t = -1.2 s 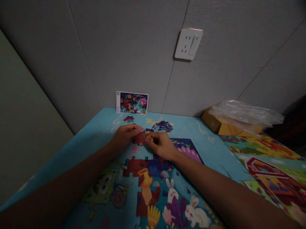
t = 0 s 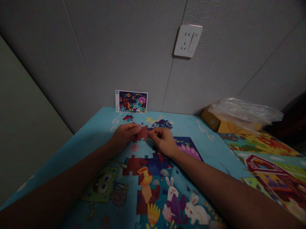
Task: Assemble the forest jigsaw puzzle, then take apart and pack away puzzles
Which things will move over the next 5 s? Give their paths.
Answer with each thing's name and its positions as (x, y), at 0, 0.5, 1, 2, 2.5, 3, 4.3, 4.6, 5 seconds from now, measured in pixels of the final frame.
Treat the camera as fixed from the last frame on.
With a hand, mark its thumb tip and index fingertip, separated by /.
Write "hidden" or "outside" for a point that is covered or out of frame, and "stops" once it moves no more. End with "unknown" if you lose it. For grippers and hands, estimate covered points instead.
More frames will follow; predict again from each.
reddish-brown puzzle piece: (142, 133) (143, 136) (138, 136) (138, 136) (140, 133) (136, 147) (138, 143) (139, 141) (135, 131)
partly assembled forest puzzle: (170, 181) (170, 181) (170, 181) (170, 181) (170, 181) (170, 181) (171, 169) (171, 168) (171, 172)
left hand: (143, 129)/(142, 132) (143, 130)/(143, 132) (140, 126)/(139, 133) (138, 119)/(140, 131) (142, 130)/(138, 125) (140, 124)/(141, 133) (144, 138)/(141, 134) (143, 135)/(141, 134) (136, 129)/(137, 125)
right hand: (148, 133)/(153, 141) (148, 131)/(150, 136) (145, 139)/(151, 144) (146, 138)/(151, 144) (144, 140)/(150, 146) (142, 150)/(145, 157) (142, 226)/(134, 206) (149, 226)/(133, 203) (161, 158)/(160, 143)

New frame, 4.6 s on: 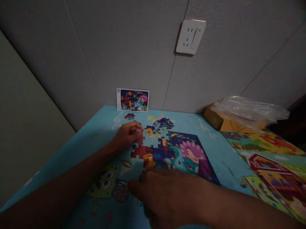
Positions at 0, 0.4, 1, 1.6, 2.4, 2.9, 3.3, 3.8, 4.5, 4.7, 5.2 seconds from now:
reddish-brown puzzle piece: (140, 139) (137, 129) (137, 129) (141, 129) hidden hidden hidden hidden hidden hidden hidden
navy patterned puzzle piece: hidden hidden hidden hidden (164, 122) (158, 122) (140, 124) (138, 124) (138, 122) hidden hidden
navy patterned puzzle piece: hidden hidden hidden hidden hidden hidden (157, 125) (157, 125) (155, 125) (154, 122) (137, 123)
left hand: (144, 133)/(142, 132) (137, 128)/(139, 123) (137, 132)/(140, 126) (140, 127)/(140, 123) (135, 130)/(137, 126) (146, 134)/(149, 121) (141, 128)/(141, 122) (140, 132)/(140, 123) (145, 140)/(150, 125) (148, 143)/(151, 121) (139, 133)/(138, 125)
right hand: (151, 221)/(135, 199) (163, 156)/(161, 141) (162, 162)/(157, 146) (161, 164)/(155, 151) (163, 124)/(165, 117) (159, 124)/(156, 123) (164, 122)/(162, 117) (159, 129)/(161, 121) (156, 128)/(156, 126) (157, 124)/(156, 125) (155, 132)/(155, 127)

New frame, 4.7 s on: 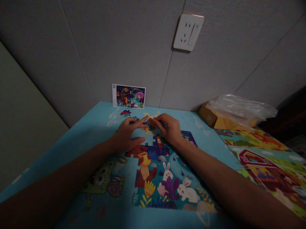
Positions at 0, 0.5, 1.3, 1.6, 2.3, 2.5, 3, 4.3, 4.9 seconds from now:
navy patterned puzzle piece: (150, 119) (133, 120) stops
dark blue puzzle piece: hidden hidden (162, 122) (162, 121) (147, 132) (147, 133) (145, 137) (147, 142) (147, 141)
left hand: (144, 139)/(147, 117) (135, 130)/(134, 121) (134, 128)/(134, 120) (135, 128)/(135, 121) (142, 131)/(146, 129) (142, 132)/(147, 125) (142, 130)/(144, 132) (143, 142)/(146, 133) (138, 135)/(144, 133)
right hand: (153, 121)/(152, 122) (151, 129)/(151, 124) (167, 117)/(166, 114) (160, 121)/(164, 118) (148, 132)/(150, 132) (148, 130)/(151, 132) (146, 136)/(149, 137) (147, 138)/(150, 135) (149, 143)/(149, 135)

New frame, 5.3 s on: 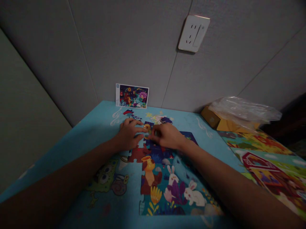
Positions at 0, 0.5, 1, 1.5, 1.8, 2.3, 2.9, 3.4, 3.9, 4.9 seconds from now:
indigo puzzle piece: hidden (166, 120) (153, 117) (148, 121) (144, 126) (145, 126) (132, 117) stops
left hand: (142, 135)/(147, 132) (154, 173)/(163, 149) (154, 147)/(155, 141) (142, 126)/(145, 119) (139, 124)/(141, 125) (138, 126)/(142, 127) (133, 130)/(134, 121) (146, 138)/(151, 136) (146, 139)/(152, 138) (145, 127)/(147, 121)
right hand: (151, 135)/(154, 133) (164, 122)/(167, 120) (152, 121)/(157, 122) (149, 130)/(153, 117) (152, 150)/(157, 136) (151, 145)/(158, 139) (159, 123)/(157, 118) (150, 131)/(152, 128) (152, 130)/(154, 128) (155, 126)/(152, 121)

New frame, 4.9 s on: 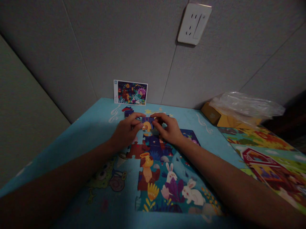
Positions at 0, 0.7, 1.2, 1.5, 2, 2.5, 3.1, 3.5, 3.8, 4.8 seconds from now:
blue puzzle piece with yellow figure: (148, 125) (149, 130) stops
navy and brown puzzle piece: hidden hidden hidden hidden (165, 118) (155, 116) (149, 122) (148, 123) (146, 126) (139, 134)
left hand: (143, 123)/(145, 118) (142, 132)/(147, 125) (145, 133)/(148, 128) (144, 133)/(147, 133) (142, 134)/(147, 135) (145, 130)/(147, 121) (143, 124)/(143, 125) (143, 123)/(143, 126) (143, 123)/(143, 123) (138, 130)/(138, 131)
right hand: (153, 123)/(150, 117) (151, 127)/(149, 124) (149, 127)/(151, 125) (150, 128)/(152, 123) (163, 118)/(169, 110) (155, 121)/(159, 109) (152, 123)/(151, 116) (152, 123)/(151, 118) (151, 125)/(147, 121) (149, 125)/(146, 121)

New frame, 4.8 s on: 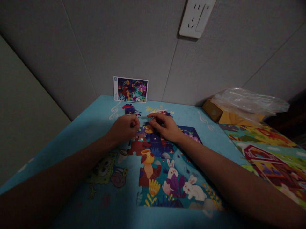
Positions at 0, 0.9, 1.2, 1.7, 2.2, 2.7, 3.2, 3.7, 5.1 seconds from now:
navy puzzle piece with red figure: (165, 113) (165, 113) (165, 113) (164, 114) (164, 114) (166, 112) (154, 120) (147, 123) (137, 115)
left hand: (138, 127)/(138, 128) (141, 132)/(138, 131) (141, 132)/(140, 130) (142, 132)/(140, 131) (142, 132)/(141, 131) (142, 131)/(140, 131) (144, 126)/(145, 114) (143, 121)/(145, 118) (134, 114)/(134, 109)
right hand: (150, 122)/(147, 118) (150, 123)/(146, 121) (151, 123)/(146, 121) (166, 115)/(174, 108) (165, 116)/(167, 113) (167, 114)/(169, 109) (158, 116)/(159, 120) (151, 125)/(152, 124) (160, 115)/(162, 113)

